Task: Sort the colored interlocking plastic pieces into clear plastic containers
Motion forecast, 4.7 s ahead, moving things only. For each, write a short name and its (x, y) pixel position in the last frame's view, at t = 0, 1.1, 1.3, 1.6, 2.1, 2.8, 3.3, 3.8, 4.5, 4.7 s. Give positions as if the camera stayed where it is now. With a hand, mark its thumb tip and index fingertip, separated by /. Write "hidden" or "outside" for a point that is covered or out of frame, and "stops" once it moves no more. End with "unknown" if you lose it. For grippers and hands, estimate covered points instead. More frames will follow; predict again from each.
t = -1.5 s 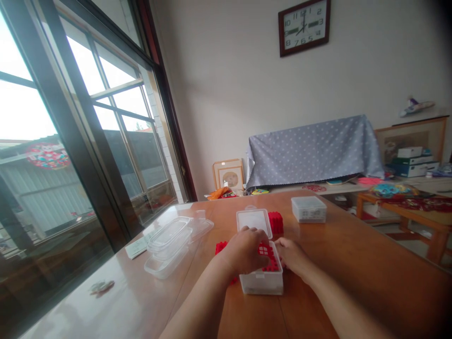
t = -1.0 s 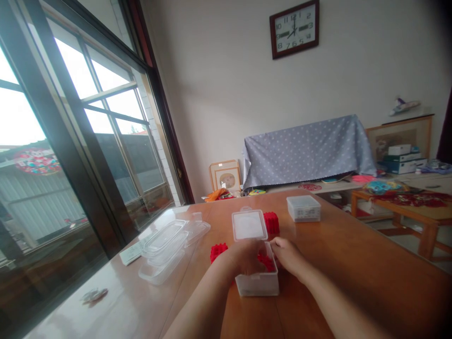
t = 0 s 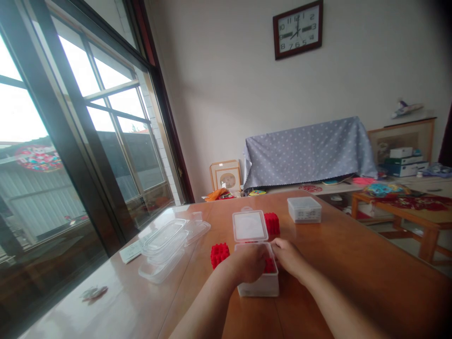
red interlocking piece: (220, 250) (220, 250) (218, 250) (217, 245) (255, 253) (262, 257) (260, 258) (264, 257) (264, 262) (264, 262)
left hand: (262, 261)/(266, 269) (213, 258)/(211, 242) (217, 260)/(215, 246) (214, 254)/(212, 240) (254, 260)/(258, 252) (264, 266)/(265, 261) (255, 263)/(262, 262) (258, 261)/(262, 256) (255, 263)/(264, 264) (255, 260)/(260, 261)

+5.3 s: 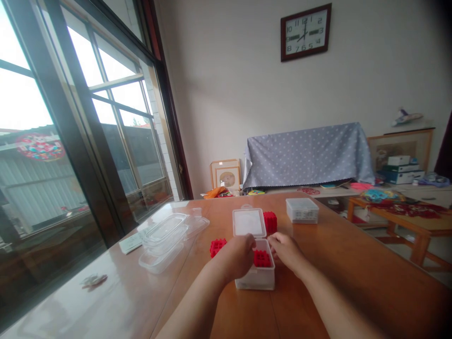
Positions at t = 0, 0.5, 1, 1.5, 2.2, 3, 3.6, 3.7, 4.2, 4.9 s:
red interlocking piece: (218, 245) (218, 245) (220, 244) (241, 239) (250, 253) (250, 257) stops
red interlocking piece: hidden hidden hidden hidden hidden hidden hidden hidden (220, 246) (238, 238)
left hand: (249, 251)/(254, 253) (218, 245)/(223, 234) (221, 253)/(225, 238) (245, 249)/(247, 235) (251, 265)/(254, 253) (245, 254)/(250, 251) (246, 256)/(248, 256) (243, 249)/(246, 249) (218, 251)/(223, 238) (238, 249)/(241, 236)

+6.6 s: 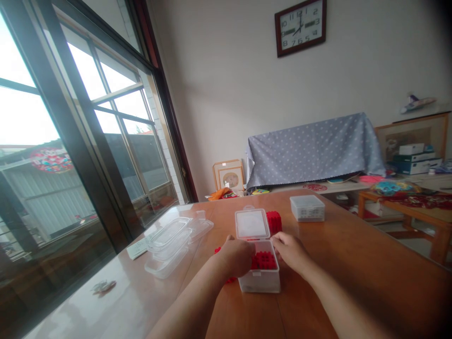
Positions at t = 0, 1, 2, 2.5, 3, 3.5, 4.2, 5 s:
red interlocking piece: hidden (225, 254) (248, 250) (252, 256) (252, 258) (251, 257) (247, 259) hidden
red interlocking piece: hidden hidden hidden hidden hidden hidden (225, 255) (248, 248)
left hand: (246, 260)/(251, 260) (228, 268)/(230, 243) (251, 263)/(254, 245) (251, 269)/(253, 256) (251, 271)/(254, 258) (251, 265)/(251, 256) (221, 254)/(222, 239) (250, 258)/(251, 245)

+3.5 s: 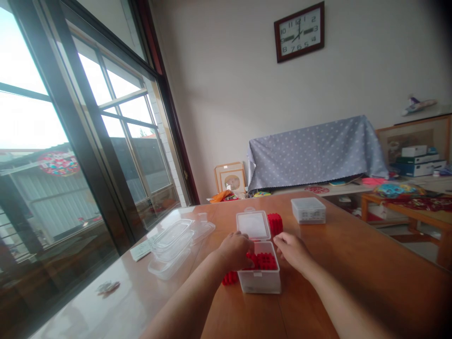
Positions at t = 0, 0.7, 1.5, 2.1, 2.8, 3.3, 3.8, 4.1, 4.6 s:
red interlocking piece: hidden (226, 255) (250, 248) (265, 257) stops
red interlocking piece: hidden hidden hidden hidden hidden (226, 257) (229, 247) (247, 248) (251, 256)
left hand: (252, 266)/(252, 257) (222, 254)/(224, 240) (251, 259)/(252, 246) (266, 264)/(268, 252) (249, 250)/(257, 248) (225, 264)/(230, 248) (231, 256)/(234, 243) (250, 259)/(252, 245) (251, 265)/(256, 252)

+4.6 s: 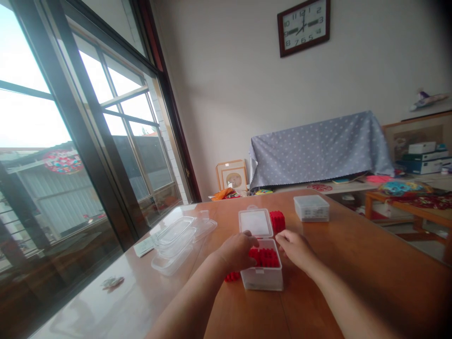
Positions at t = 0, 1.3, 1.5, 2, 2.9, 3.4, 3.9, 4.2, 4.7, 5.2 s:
red interlocking piece: hidden (228, 253) (228, 248) (265, 251) (269, 255) stops
red interlocking piece: hidden hidden hidden hidden hidden (229, 256) (230, 244) (246, 244) (253, 250) (255, 254)
left hand: (254, 263)/(259, 250) (227, 264)/(234, 247) (229, 258)/(233, 243) (267, 260)/(269, 250) (261, 253)/(272, 256) (231, 258)/(236, 243) (232, 254)/(236, 242) (248, 254)/(251, 241) (255, 262)/(258, 249) (248, 256)/(256, 253)

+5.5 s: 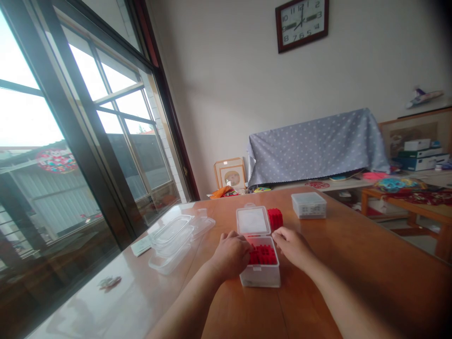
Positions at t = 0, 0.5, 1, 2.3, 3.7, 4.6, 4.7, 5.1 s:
red interlocking piece: hidden hidden (226, 256) (226, 256) (223, 259) (233, 245) (243, 244) (261, 247)
left hand: (246, 256)/(250, 261) (263, 258)/(267, 266) (216, 225)/(223, 230) (212, 232)/(220, 238) (222, 267)/(220, 250) (230, 257)/(234, 244) (240, 256)/(244, 243) (260, 258)/(262, 249)
right hand: (274, 234)/(274, 241) (274, 234)/(274, 241) (277, 236)/(276, 244) (281, 241)/(281, 247) (288, 256)/(290, 258) stops

